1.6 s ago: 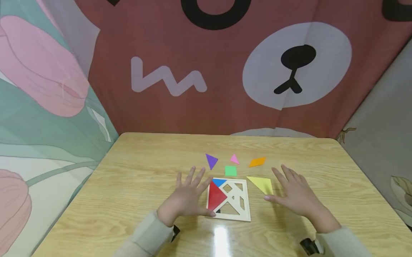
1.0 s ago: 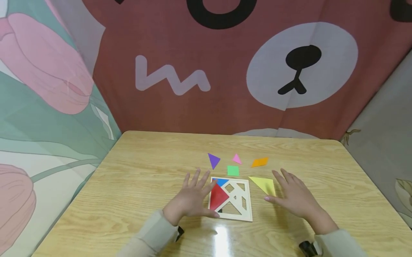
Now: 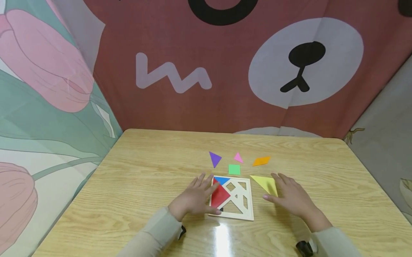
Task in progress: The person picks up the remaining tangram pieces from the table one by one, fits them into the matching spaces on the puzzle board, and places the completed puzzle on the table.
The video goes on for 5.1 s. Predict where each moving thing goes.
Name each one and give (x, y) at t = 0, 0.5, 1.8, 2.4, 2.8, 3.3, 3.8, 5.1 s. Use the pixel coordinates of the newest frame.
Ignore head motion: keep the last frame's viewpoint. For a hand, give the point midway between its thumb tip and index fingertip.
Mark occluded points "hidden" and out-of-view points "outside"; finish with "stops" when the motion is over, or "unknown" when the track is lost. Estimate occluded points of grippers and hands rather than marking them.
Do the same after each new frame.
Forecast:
right hand: (271, 184) (270, 185) (272, 187) (273, 187) (273, 185) (275, 183) (278, 181) (270, 181)

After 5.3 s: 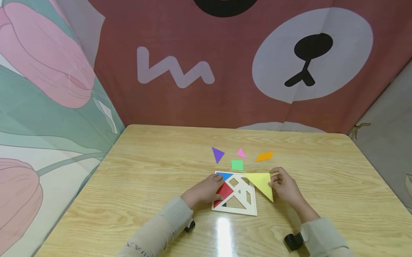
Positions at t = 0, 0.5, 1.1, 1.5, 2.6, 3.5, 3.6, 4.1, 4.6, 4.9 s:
large yellow triangle piece: (262, 182) (259, 185) (255, 189) (253, 191) (251, 195) (248, 198) (247, 198) (244, 201) stops
right hand: (272, 178) (267, 180) (263, 182) (260, 184) (257, 188) (253, 191) (252, 191) (250, 192) (248, 193) (246, 194)

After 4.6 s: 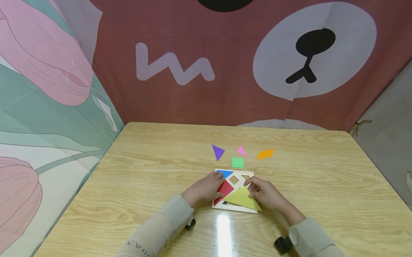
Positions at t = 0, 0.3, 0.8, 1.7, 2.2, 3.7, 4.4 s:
large yellow triangle piece: (243, 199) (242, 199) (241, 200) (237, 201) stops
right hand: (248, 191) (247, 192) (244, 192) (241, 193) (240, 193) (239, 196) (239, 196)

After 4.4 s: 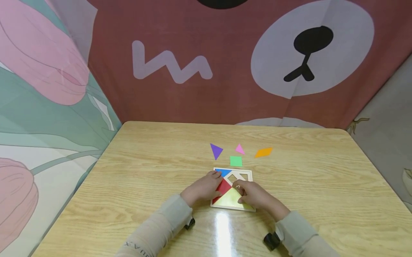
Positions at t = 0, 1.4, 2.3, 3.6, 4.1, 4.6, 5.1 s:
right hand: (237, 195) (237, 196) (245, 187) (259, 175) (260, 169) (263, 166) (264, 164)

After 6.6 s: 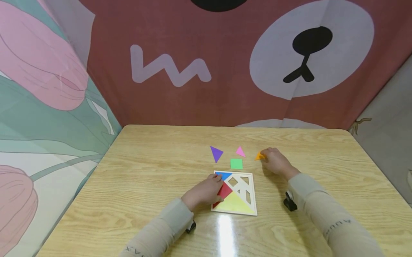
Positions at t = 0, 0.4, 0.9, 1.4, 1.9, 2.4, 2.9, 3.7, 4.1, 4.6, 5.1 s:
orange parallelogram piece: (263, 155) (262, 155) (262, 154) (262, 154) (262, 155) (262, 155) (264, 160) (266, 163) (264, 164) (261, 166) (259, 167)

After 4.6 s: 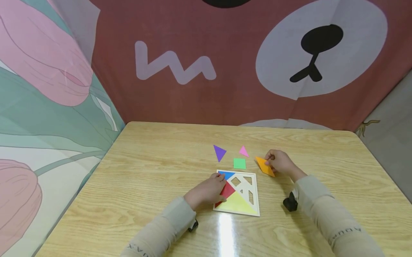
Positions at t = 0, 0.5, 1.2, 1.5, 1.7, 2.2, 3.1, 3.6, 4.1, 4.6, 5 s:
orange parallelogram piece: (265, 166) (263, 167) (261, 169) (260, 170) (260, 170) (258, 171) (256, 175) (253, 175) (253, 176) (251, 178) (251, 179)
right hand: (267, 161) (267, 162) (266, 164) (265, 165) (264, 165) (262, 167) (260, 170) (259, 170) (258, 171) (257, 173) (256, 175)

